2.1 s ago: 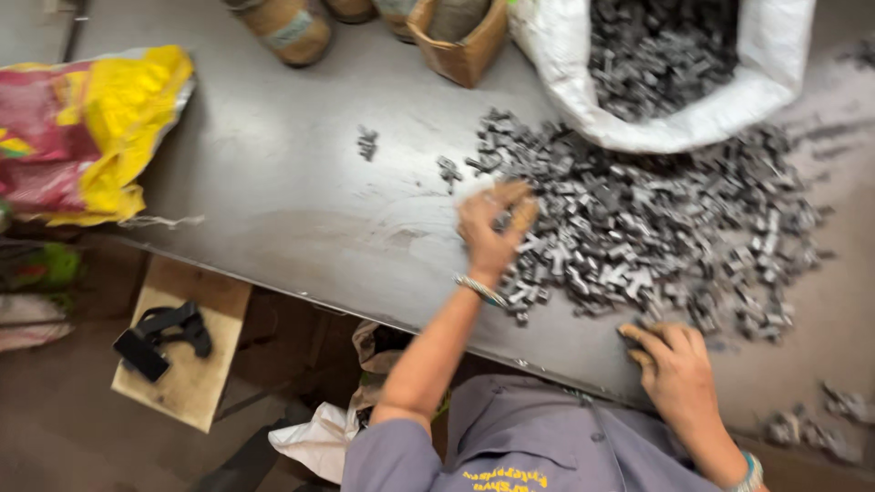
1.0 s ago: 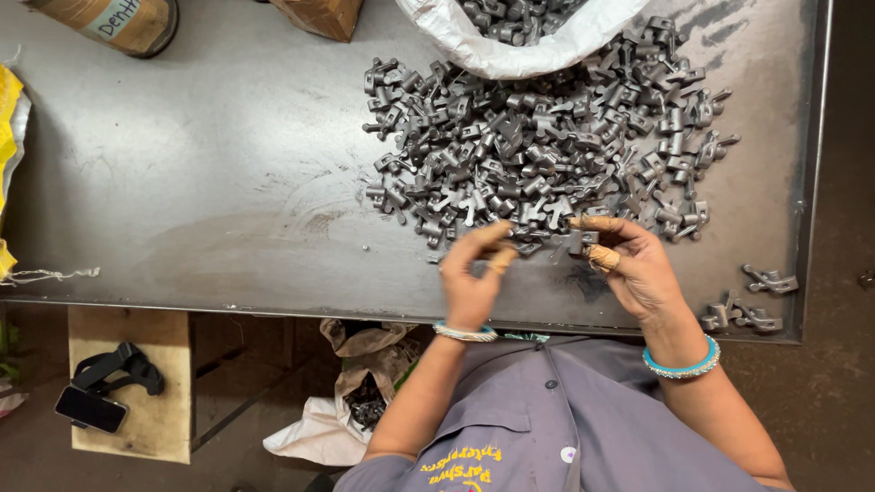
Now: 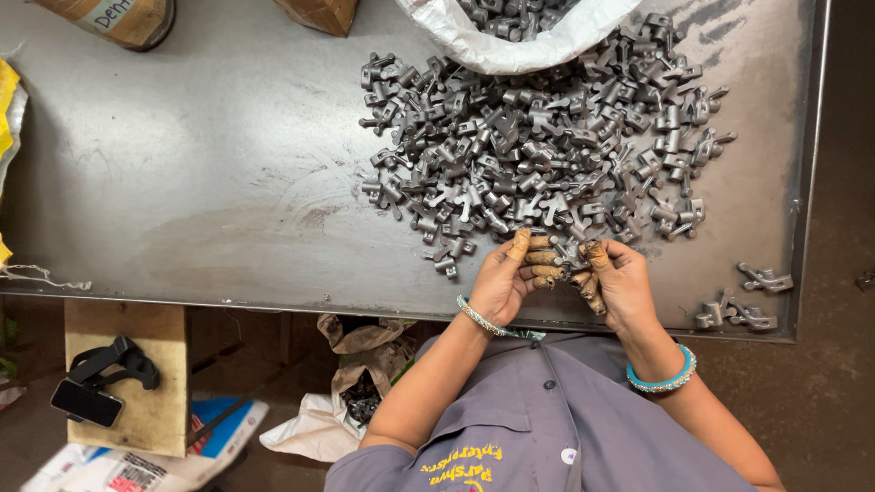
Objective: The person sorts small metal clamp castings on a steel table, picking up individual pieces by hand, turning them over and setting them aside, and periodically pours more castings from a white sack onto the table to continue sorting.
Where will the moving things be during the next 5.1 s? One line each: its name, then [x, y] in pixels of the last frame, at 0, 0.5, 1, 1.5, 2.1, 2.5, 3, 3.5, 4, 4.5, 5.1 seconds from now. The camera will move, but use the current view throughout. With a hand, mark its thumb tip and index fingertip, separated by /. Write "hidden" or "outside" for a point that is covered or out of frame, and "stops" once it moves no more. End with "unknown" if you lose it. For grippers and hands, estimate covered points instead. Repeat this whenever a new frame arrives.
metal clamp casting: [570, 256] [536, 269] hidden hidden hidden hidden hidden hidden hidden hidden hidden
metal clamp casting: hidden hidden hidden hidden hidden [608, 213] [595, 237] [556, 261] [334, 302] hidden hidden
left hand: [521, 237]/[544, 243] [537, 257]/[522, 258] [493, 193]/[485, 172] [520, 230]/[516, 210] [517, 233]/[514, 218] [521, 238]/[519, 222] [534, 255]/[541, 217] [530, 271]/[535, 255] [335, 306]/[326, 313] [331, 432]/[328, 446] [407, 218]/[392, 204]
right hand: [596, 247]/[584, 257] [564, 264]/[567, 252] [588, 191]/[586, 176] [574, 226]/[609, 189] [575, 231]/[611, 198] [584, 222]/[612, 192] [611, 252]/[633, 228] [574, 274]/[573, 249] [605, 224]/[624, 193] [659, 210]/[661, 195] [619, 238]/[631, 212]

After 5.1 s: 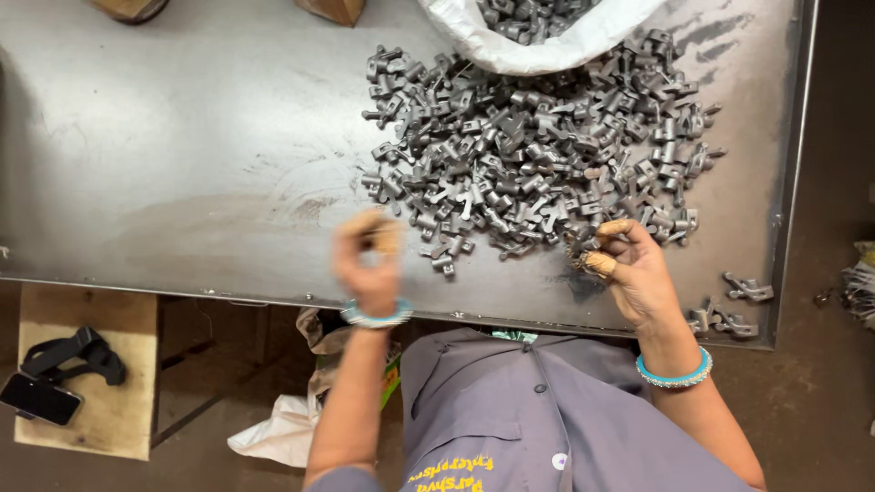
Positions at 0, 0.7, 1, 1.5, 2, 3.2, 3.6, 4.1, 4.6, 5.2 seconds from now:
metal clamp casting: [585, 246] [549, 284] [524, 81] hidden hidden hidden hidden hidden hidden hidden
metal clamp casting: hidden hidden [594, 228] [564, 262] [555, 272] hidden hidden hidden hidden hidden
metal clamp casting: hidden hidden hidden hidden hidden hidden [579, 245] [567, 251] [510, 271] hidden
left hand: [391, 229]/[376, 215] [536, 279]/[546, 267] [517, 176]/[512, 145] [491, 252]/[490, 232] [526, 280]/[527, 247] [275, 432]/[265, 461] [215, 343]/[206, 357] [523, 247]/[516, 204] [517, 248]/[510, 243] [485, 225]/[478, 208]
right hand: [594, 258]/[606, 233] [564, 283]/[553, 271] [578, 237]/[592, 214] [566, 280]/[572, 250] [572, 287]/[580, 266] [567, 250]/[569, 224] [585, 251]/[591, 231] [586, 238]/[566, 234] [540, 267]/[554, 247] [530, 259]/[535, 223]

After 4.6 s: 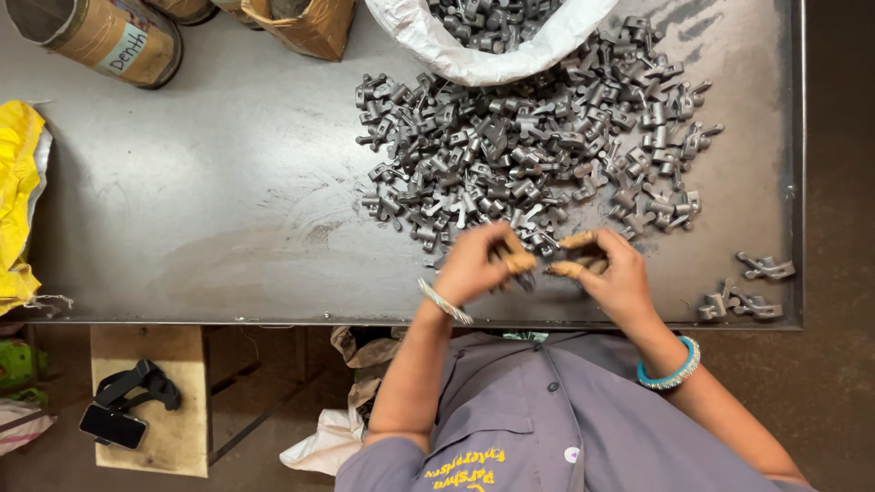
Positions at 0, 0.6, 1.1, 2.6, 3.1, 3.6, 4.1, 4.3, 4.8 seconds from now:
metal clamp casting: hidden [531, 239] [561, 262] [527, 136] hidden hidden hidden hidden hidden
left hand: [529, 251]/[521, 246] [494, 230]/[486, 213] [539, 281]/[537, 258] [520, 178]/[514, 166] [517, 251]/[507, 222] [553, 264]/[558, 242] [522, 185]/[509, 151] [525, 247]/[510, 225] [532, 280]/[522, 239]
right hand: [557, 266]/[569, 244] [545, 259]/[546, 222] [566, 266]/[569, 252] [567, 255]/[575, 239] [588, 265]/[594, 247] [592, 260]/[582, 251] [573, 242]/[566, 199] [569, 273]/[584, 223] [589, 268]/[595, 245]

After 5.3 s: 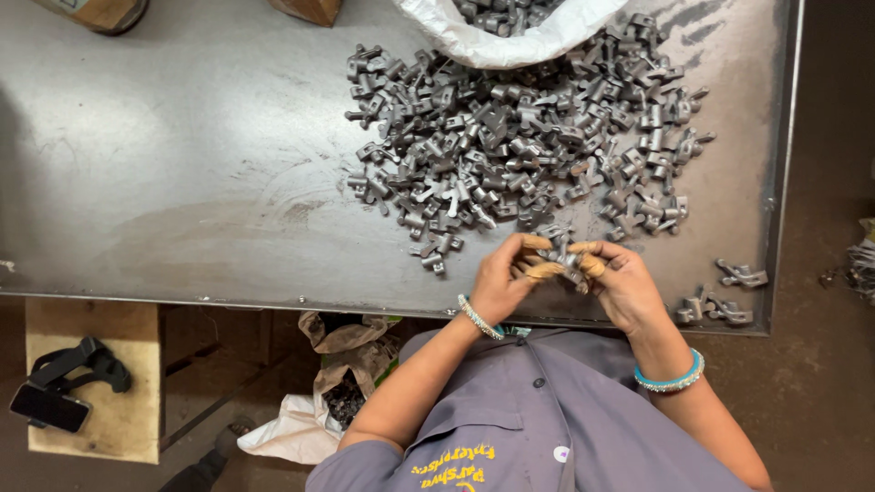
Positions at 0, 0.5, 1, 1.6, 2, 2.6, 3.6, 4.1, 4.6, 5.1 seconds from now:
metal clamp casting: hidden [525, 229] [559, 248] [557, 250] [558, 261] [354, 291] hidden hidden hidden hidden
left hand: [550, 268]/[541, 253] [497, 179]/[492, 141] [521, 246]/[524, 230] [528, 246]/[529, 246] [513, 234]/[529, 239] [342, 282]/[333, 281] [437, 250]/[422, 233] [513, 226]/[541, 226] [532, 246]/[539, 230] [544, 271]/[539, 257]
right hand: [584, 259]/[573, 251] [520, 235]/[523, 213] [588, 247]/[590, 227] [592, 249]/[582, 242] [577, 279]/[583, 268] [576, 250]/[554, 226] [585, 252]/[592, 226] [591, 238]/[586, 236] [576, 261]/[582, 247] [583, 262]/[596, 246]

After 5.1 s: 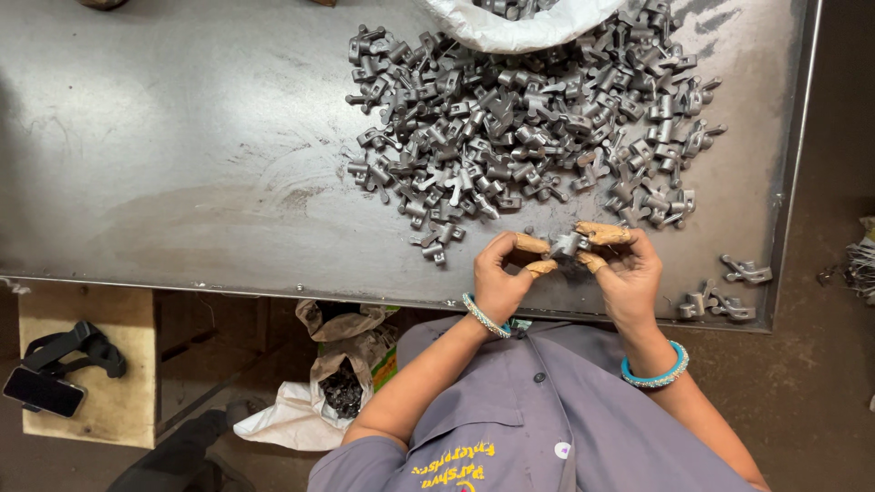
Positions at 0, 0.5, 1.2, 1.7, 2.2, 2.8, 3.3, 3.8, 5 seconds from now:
metal clamp casting: [567, 246] [568, 238] [448, 229] [343, 277] stops
metal clamp casting: hidden hidden [539, 249] [552, 246] [583, 242] hidden hidden hidden hidden
metal clamp casting: hidden hidden hidden hidden hidden [581, 186] [579, 240] [587, 247] [568, 233]
left hand: [548, 263]/[543, 249] [549, 242]/[542, 233] [429, 231]/[424, 220] [330, 259]/[322, 243] [550, 244]/[545, 215] [515, 150]/[510, 124] [522, 233]/[520, 210] [547, 255]/[551, 225] [541, 247]/[543, 210]
right hand: [587, 255]/[602, 239] [584, 260]/[603, 234] [539, 272]/[554, 233] [552, 260]/[568, 236] [600, 237]/[587, 232] [566, 197]/[587, 174] [574, 256]/[595, 231] [608, 243]/[603, 236] [589, 233]/[580, 226]

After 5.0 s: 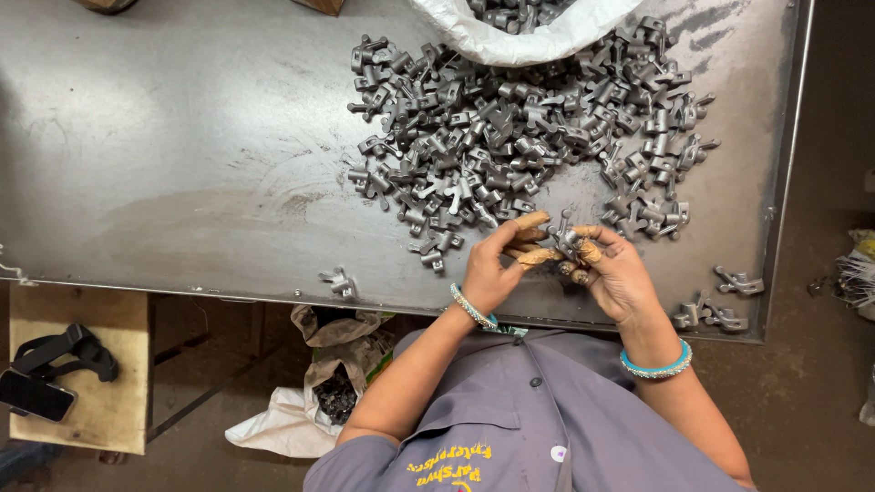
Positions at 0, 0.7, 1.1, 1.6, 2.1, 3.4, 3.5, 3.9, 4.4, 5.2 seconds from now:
metal clamp casting: [563, 242] [533, 4] hidden hidden hidden hidden hidden hidden hidden hidden
metal clamp casting: hidden [552, 225] [536, 227] [547, 248] [526, 237] hidden hidden hidden hidden hidden
metal clamp casting: hidden hidden hidden hidden hidden [578, 236] [579, 238] [567, 80] hidden hidden
bunch of metal clamp castings: hidden hidden hidden [436, 247] [436, 247] [474, 238] [487, 242] [522, 234] [533, 235] hidden
metal clamp casting: hidden hidden hidden hidden hidden hidden hidden hidden [556, 207] [575, 245]
left hand: [537, 255]/[539, 219] [514, 126]/[512, 92] [495, 210]/[500, 186] [469, 221]/[531, 240] [544, 224]/[530, 218] [474, 265]/[454, 203] [497, 268]/[471, 209] [519, 260]/[506, 215] [537, 257]/[513, 213] [559, 239]/[566, 225]
right hand: [583, 242]/[575, 235] [536, 239]/[553, 208] [534, 240]/[546, 210] [566, 250]/[567, 241] [581, 242]/[591, 229] [603, 227]/[586, 223] [594, 233]/[578, 227] [572, 203]/[586, 171] [570, 217]/[583, 206] [589, 239]/[586, 233]

